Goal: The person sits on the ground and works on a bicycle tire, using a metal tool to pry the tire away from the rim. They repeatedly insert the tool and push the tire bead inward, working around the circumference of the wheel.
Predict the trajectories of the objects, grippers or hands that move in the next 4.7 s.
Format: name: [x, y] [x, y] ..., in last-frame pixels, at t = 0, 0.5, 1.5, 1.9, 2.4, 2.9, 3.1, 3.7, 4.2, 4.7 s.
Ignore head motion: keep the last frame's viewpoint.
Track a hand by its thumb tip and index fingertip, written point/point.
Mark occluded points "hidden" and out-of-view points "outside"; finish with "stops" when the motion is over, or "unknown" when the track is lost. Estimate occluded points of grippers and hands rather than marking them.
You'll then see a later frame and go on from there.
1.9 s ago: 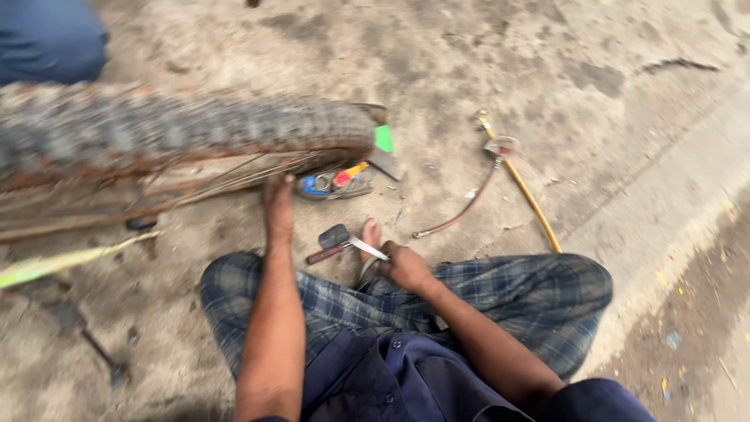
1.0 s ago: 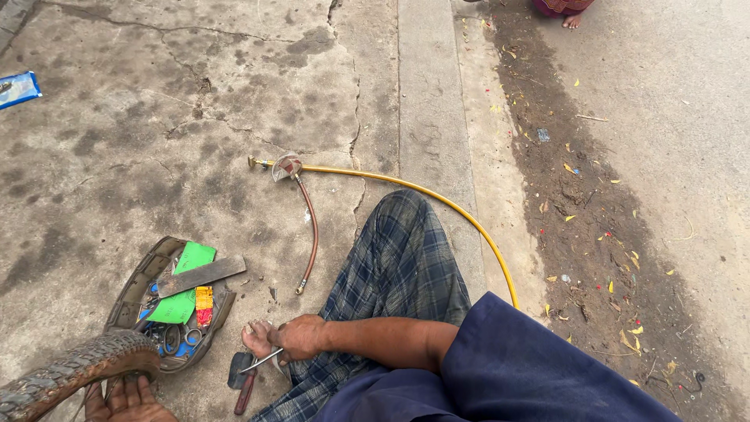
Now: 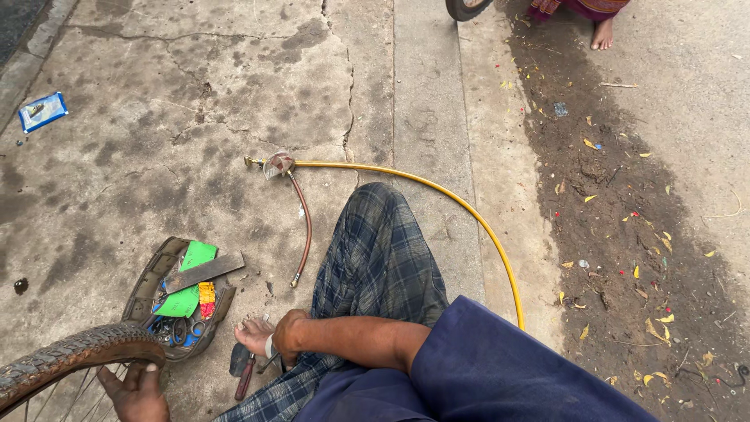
muddy knobby bicycle wheel: [70, 377] [67, 386] [113, 370] [135, 357] [126, 355] [117, 353] [114, 353] outside [162, 261] [175, 249]
red-handled screwdriver: [270, 361] [276, 361] [290, 361] [290, 374] [292, 365] [293, 355] [286, 334] [234, 352] [128, 392] [132, 347]
left hand: [148, 361]/[99, 366] [157, 363]/[101, 366] [162, 363]/[134, 362] [170, 351]/[148, 349] unknown
right hand: [291, 369]/[288, 344] [288, 364]/[284, 353] [300, 370]/[301, 358] [302, 372]/[301, 359] [302, 363]/[300, 355] [302, 362]/[309, 347] [296, 335]/[300, 331] [233, 361]/[233, 367] [123, 399]/[124, 411] [113, 377]/[108, 377]

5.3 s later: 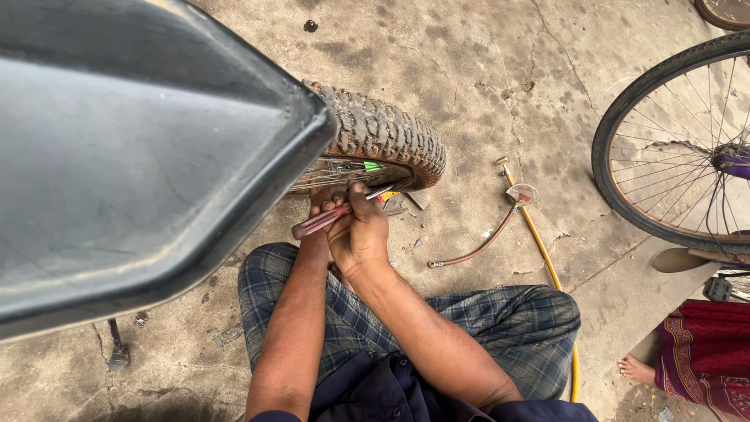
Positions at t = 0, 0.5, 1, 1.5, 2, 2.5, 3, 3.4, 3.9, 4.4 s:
muddy knobby bicycle wheel: [363, 143] [344, 144] [301, 141] [303, 146] [290, 155] [288, 158] [244, 175] [225, 168] [247, 161] [280, 152]
red-handled screwdriver: [346, 209] [408, 273] [362, 251] [334, 194] [345, 212] [342, 193] [351, 210] [374, 236] [443, 228] [413, 241]
left hand: [355, 193]/[356, 201] [364, 191]/[348, 199] [362, 198]/[357, 204] [324, 192]/[335, 188] [341, 182]/[354, 182] [360, 201]/[361, 203] [356, 198]/[359, 199] [357, 194]/[355, 191] [368, 194]/[355, 188] [372, 196]/[356, 187]
right hand: [360, 185]/[350, 184] [408, 285]/[403, 274] [369, 237]/[357, 249] [356, 183]/[338, 186] [370, 183]/[353, 187] [378, 186]/[363, 188] [388, 189]/[379, 193] [375, 196]/[374, 205] [412, 217]/[412, 219] [409, 247]/[408, 245]

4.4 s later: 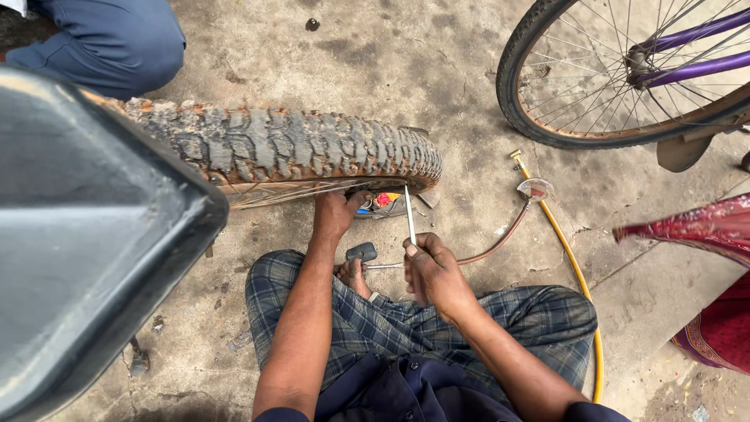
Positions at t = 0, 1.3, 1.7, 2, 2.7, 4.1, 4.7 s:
muddy knobby bicycle wheel: [275, 155] [315, 142] [337, 142] [322, 148] [266, 145] [233, 161] [234, 154]
red-handled screwdriver: [414, 244] [427, 205] [463, 229] [377, 289] [329, 206] [361, 234] [417, 240]
left hand: [372, 196]/[356, 186] [371, 193]/[350, 195] [373, 195]/[358, 189] [371, 197]/[361, 183] [321, 201]/[358, 191] [352, 205]/[346, 203] [358, 199]/[344, 197]
right hand: [410, 250]/[409, 247] [416, 225]/[418, 223] [456, 254]/[452, 250] [371, 290]/[364, 292] [318, 201]/[318, 198] [351, 223]/[352, 218] [405, 247]/[397, 241]

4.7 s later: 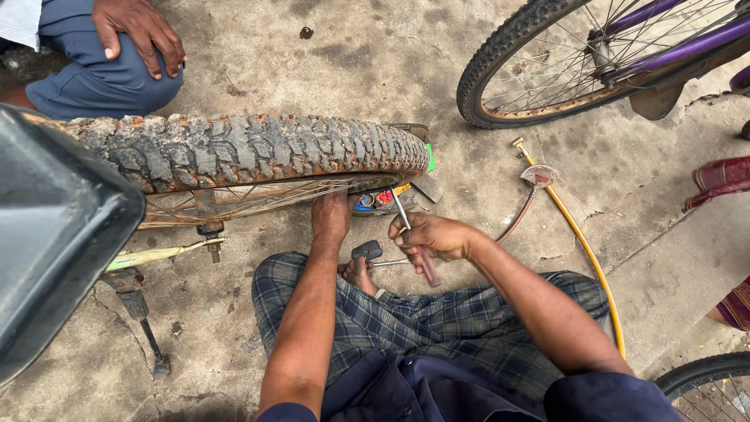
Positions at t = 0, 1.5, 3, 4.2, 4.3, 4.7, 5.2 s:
muddy knobby bicycle wheel: [234, 166] [261, 178] [208, 172] [223, 174] [226, 181] [233, 189] [230, 174]
red-handled screwdriver: [412, 234] [411, 200] [325, 216] [326, 207] [330, 208] [366, 213] [401, 217]
left hand: [357, 200]/[343, 200] [341, 202]/[322, 190] [335, 194]/[348, 181] [325, 217]/[315, 208] [327, 215]/[316, 206] [317, 227]/[306, 225] [433, 242]/[422, 225]
right hand: [400, 242]/[393, 237] [417, 224]/[418, 213] [321, 203]/[318, 201] [391, 198]/[405, 150] [391, 190]/[399, 148] [385, 197]/[393, 156] [385, 195]/[391, 155]

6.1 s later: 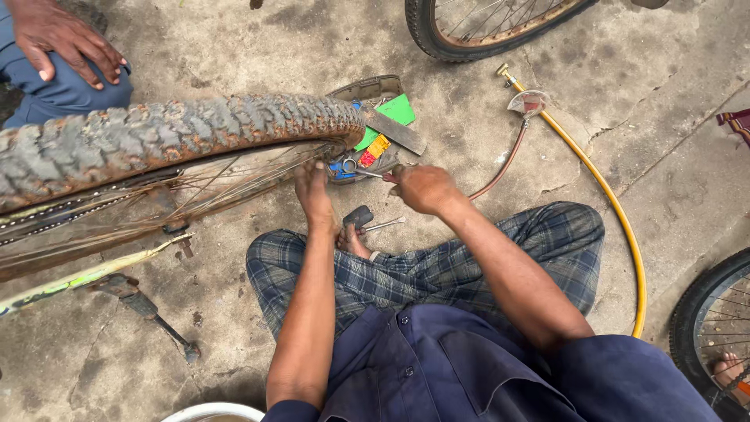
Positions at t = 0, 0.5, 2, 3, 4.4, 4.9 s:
muddy knobby bicycle wheel: [176, 170] [166, 168] [170, 157] [176, 165] [193, 171] [193, 171]
red-handled screwdriver: [381, 176] [406, 238] [384, 226] stops
left hand: [322, 160]/[316, 156] [309, 159]/[314, 151] [367, 156]/[362, 141] [376, 167]/[367, 154] [334, 207]/[329, 198] [334, 207]/[330, 198]
right hand: [393, 194]/[401, 183] [405, 231]/[413, 226] [349, 148]/[357, 119] [361, 146]/[353, 109] [380, 215]/[383, 198] [414, 196]/[419, 186]

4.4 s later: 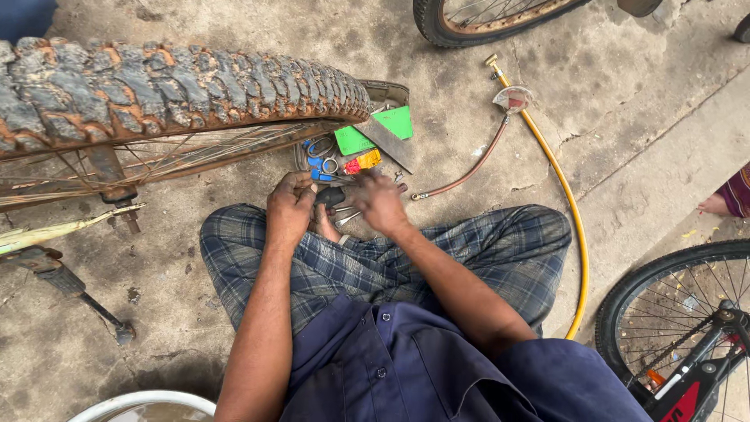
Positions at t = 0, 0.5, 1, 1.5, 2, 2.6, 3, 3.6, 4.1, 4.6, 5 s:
left hand: [313, 187]/[308, 175] [313, 187]/[308, 176] [315, 188]/[310, 178] [316, 190]/[310, 181] [321, 191]/[317, 185] [281, 172]/[293, 173] [280, 169]/[290, 169] [283, 167]/[292, 166] [285, 170]/[294, 168] [285, 163]/[294, 164] [278, 164]/[289, 165]
right hand: [359, 199]/[364, 181] [396, 183]/[401, 173] [429, 177]/[425, 172] [408, 166]/[405, 155] [390, 170]/[389, 171] [331, 172]/[333, 173] [330, 173]/[331, 173] [332, 173]/[332, 172] [316, 171]/[316, 167] [306, 171]/[311, 173] [307, 163]/[317, 166]

